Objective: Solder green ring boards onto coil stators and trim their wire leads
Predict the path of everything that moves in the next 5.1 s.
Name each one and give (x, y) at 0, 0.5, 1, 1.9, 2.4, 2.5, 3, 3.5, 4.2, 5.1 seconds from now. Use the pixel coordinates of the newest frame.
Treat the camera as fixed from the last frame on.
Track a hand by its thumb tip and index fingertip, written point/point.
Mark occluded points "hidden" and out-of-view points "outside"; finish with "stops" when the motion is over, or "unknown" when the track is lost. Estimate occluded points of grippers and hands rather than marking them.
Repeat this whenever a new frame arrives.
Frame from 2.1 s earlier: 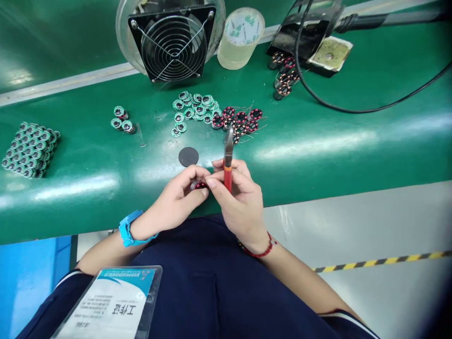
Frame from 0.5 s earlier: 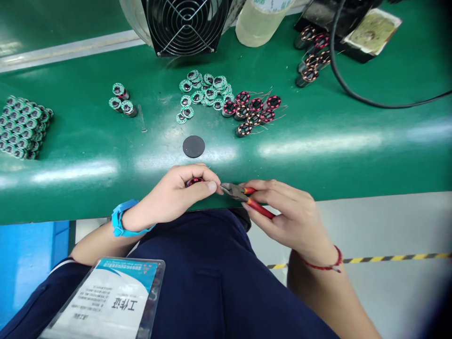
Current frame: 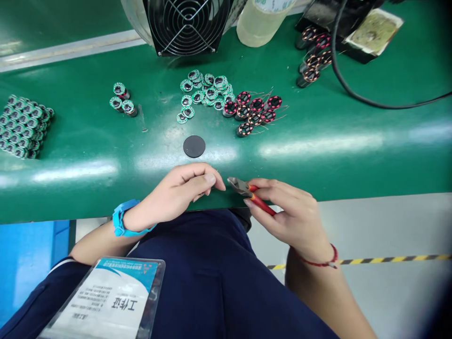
red-handled wire cutters: (251, 194) (246, 195) (247, 195) (244, 194) (244, 195) (249, 193) (304, 189) (325, 174) (326, 175) (268, 151)
red and black coil stator: hidden hidden hidden (206, 200) (206, 202) (207, 201) (237, 175) (276, 110) (253, 131) (253, 131)
copper-wound coil stator: (306, 78) (306, 78) (306, 78) (306, 78) (306, 78) (306, 78) (306, 78) (306, 78) (331, 70) (234, 172)
left hand: (219, 176)/(222, 193) (223, 186)/(229, 203) (224, 187)/(228, 204) (220, 184)/(228, 208) (223, 184)/(230, 207) (223, 183)/(230, 204) (245, 188)/(245, 179) (288, 118)/(292, 98) (334, 87)/(340, 65) (243, 180)/(246, 145)
right hand: (247, 199)/(249, 203) (244, 201)/(244, 204) (245, 200)/(245, 205) (240, 199)/(243, 201) (243, 200)/(247, 206) (246, 199)/(249, 202) (309, 204)/(305, 201) (312, 181)/(322, 181) (312, 180)/(319, 179) (245, 170)/(243, 155)

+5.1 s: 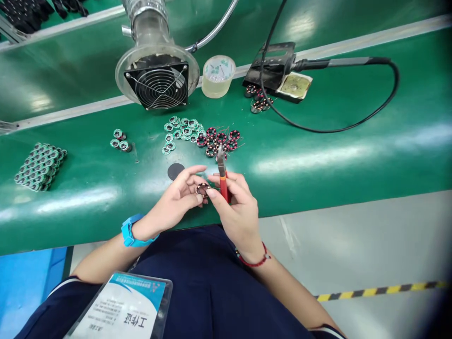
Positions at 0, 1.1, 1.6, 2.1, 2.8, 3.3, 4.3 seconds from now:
red-handled wire cutters: (222, 174) (234, 177) (231, 212) (230, 213) (230, 210) (230, 213) (230, 214)
copper-wound coil stator: (203, 191) hidden hidden hidden (195, 217) (195, 222) (191, 201)
left hand: (207, 197)/(209, 170) (198, 197)/(197, 209) (204, 198)/(208, 214) (205, 200)/(209, 216) (205, 201)/(214, 220) (206, 206)/(213, 224) (204, 205)/(203, 216)
right hand: (209, 189)/(206, 178) (221, 189)/(223, 195) (227, 221)/(229, 220) (228, 219)/(230, 221) (228, 218)/(229, 219) (229, 218)/(227, 221) (228, 221)/(228, 222)

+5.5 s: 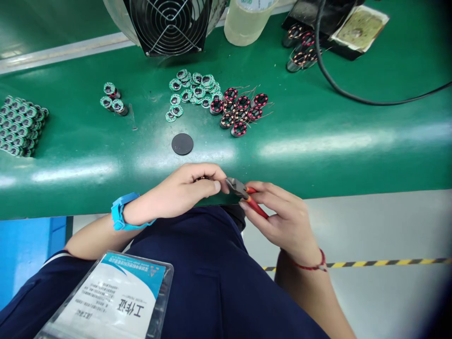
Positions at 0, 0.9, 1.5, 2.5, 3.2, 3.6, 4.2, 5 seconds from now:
red-handled wire cutters: (247, 195) (311, 187) (289, 173) (335, 174) (265, 160) (300, 152) (253, 190) (252, 196)
copper-wound coil stator: (201, 179) (236, 115) hidden hidden hidden hidden hidden hidden
copper-wound coil stator: (292, 36) (292, 36) (292, 36) (302, 96) (225, 182) (206, 170) (201, 170) (203, 174)
pile of red coil stators: (239, 107) (257, 98) hidden (236, 86) stops
left hand: (220, 184)/(226, 194) (235, 135)/(244, 119) (276, 95)/(269, 75) (347, 79)/(320, 81) (240, 192)/(239, 176) (219, 173)/(225, 179) (229, 166)/(231, 182) (232, 173)/(230, 191)
right hand: (241, 201)/(243, 204) (305, 197)/(301, 192) (291, 180)/(289, 178) (317, 180)/(309, 178) (229, 173)/(226, 174) (262, 165)/(258, 170) (247, 199)/(252, 203) (245, 202)/(248, 207)

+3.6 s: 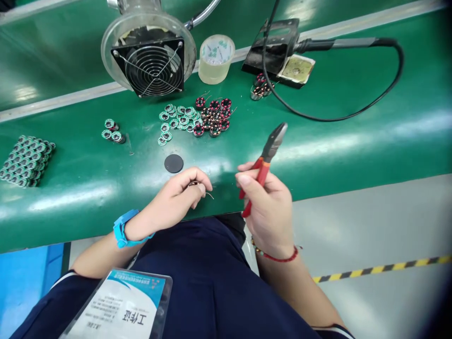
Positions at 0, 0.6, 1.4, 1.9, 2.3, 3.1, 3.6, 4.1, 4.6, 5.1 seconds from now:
red-handled wire cutters: (262, 165) (236, 199) (236, 204) (244, 200) (237, 203) (230, 201) (230, 202) (232, 202) (231, 202) (264, 195)
left hand: (204, 186)/(209, 191) (210, 180)/(215, 194) (213, 186)/(213, 201) (210, 181)/(216, 185) (209, 182)/(208, 187) (208, 180)/(207, 187) (209, 181)/(209, 188) (210, 182)/(211, 192) (210, 185)/(212, 195) (214, 183)/(217, 183)
right hand: (237, 177)/(235, 181) (233, 207)/(237, 211) (231, 211)/(234, 215) (236, 206)/(238, 213) (232, 209)/(232, 214) (225, 208)/(225, 211) (224, 208)/(226, 214) (228, 209)/(228, 213) (228, 210)/(228, 214) (247, 204)/(243, 204)

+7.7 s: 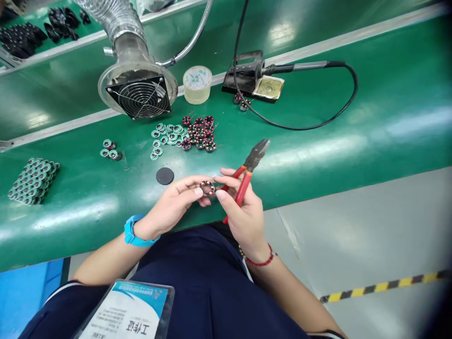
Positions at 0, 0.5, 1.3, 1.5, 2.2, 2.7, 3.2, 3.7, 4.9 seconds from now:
red-handled wire cutters: (245, 172) (232, 173) (228, 176) (244, 171) (226, 181) (232, 179) (240, 180) (240, 210) (232, 214)
copper-wound coil stator: (207, 189) (206, 202) (203, 211) (201, 211) (203, 209) (198, 204) (193, 199) (186, 202) (186, 202)
left hand: (208, 189)/(215, 181) (206, 201)/(216, 198) (208, 206)/(208, 214) (206, 201)/(209, 210) (205, 202)/(209, 206) (206, 208)/(205, 207) (204, 202)/(204, 207) (204, 198)/(207, 207) (204, 199)/(204, 209)
right hand: (216, 192)/(215, 180) (212, 196)/(207, 194) (209, 198)/(211, 203) (224, 189)/(225, 193) (207, 203)/(209, 209) (208, 200)/(209, 193) (220, 198)/(220, 201) (235, 222)/(231, 199) (237, 224)/(224, 206)

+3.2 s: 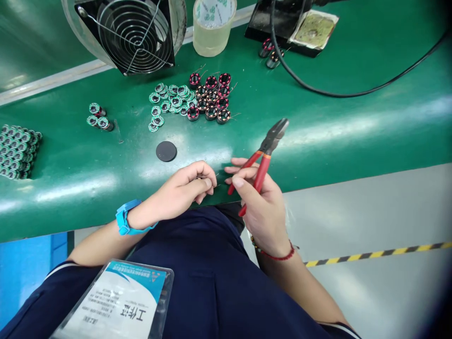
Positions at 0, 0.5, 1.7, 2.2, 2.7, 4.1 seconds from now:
red-handled wire cutters: (262, 157) (255, 192) (244, 196) (249, 196) (244, 198) (245, 195)
copper-wound coil stator: (200, 179) (191, 182) (191, 182) (191, 181) (194, 181) hidden
left hand: (213, 183)/(214, 188) (214, 178)/(218, 188) (214, 180)/(214, 192) (214, 179)/(219, 188) (215, 183)/(215, 190) (216, 180)/(221, 197)
right hand: (233, 178)/(232, 181) (246, 205)/(246, 180) (248, 207)/(236, 187) (248, 206)/(239, 184) (249, 208)/(236, 187) (248, 204)/(237, 182)

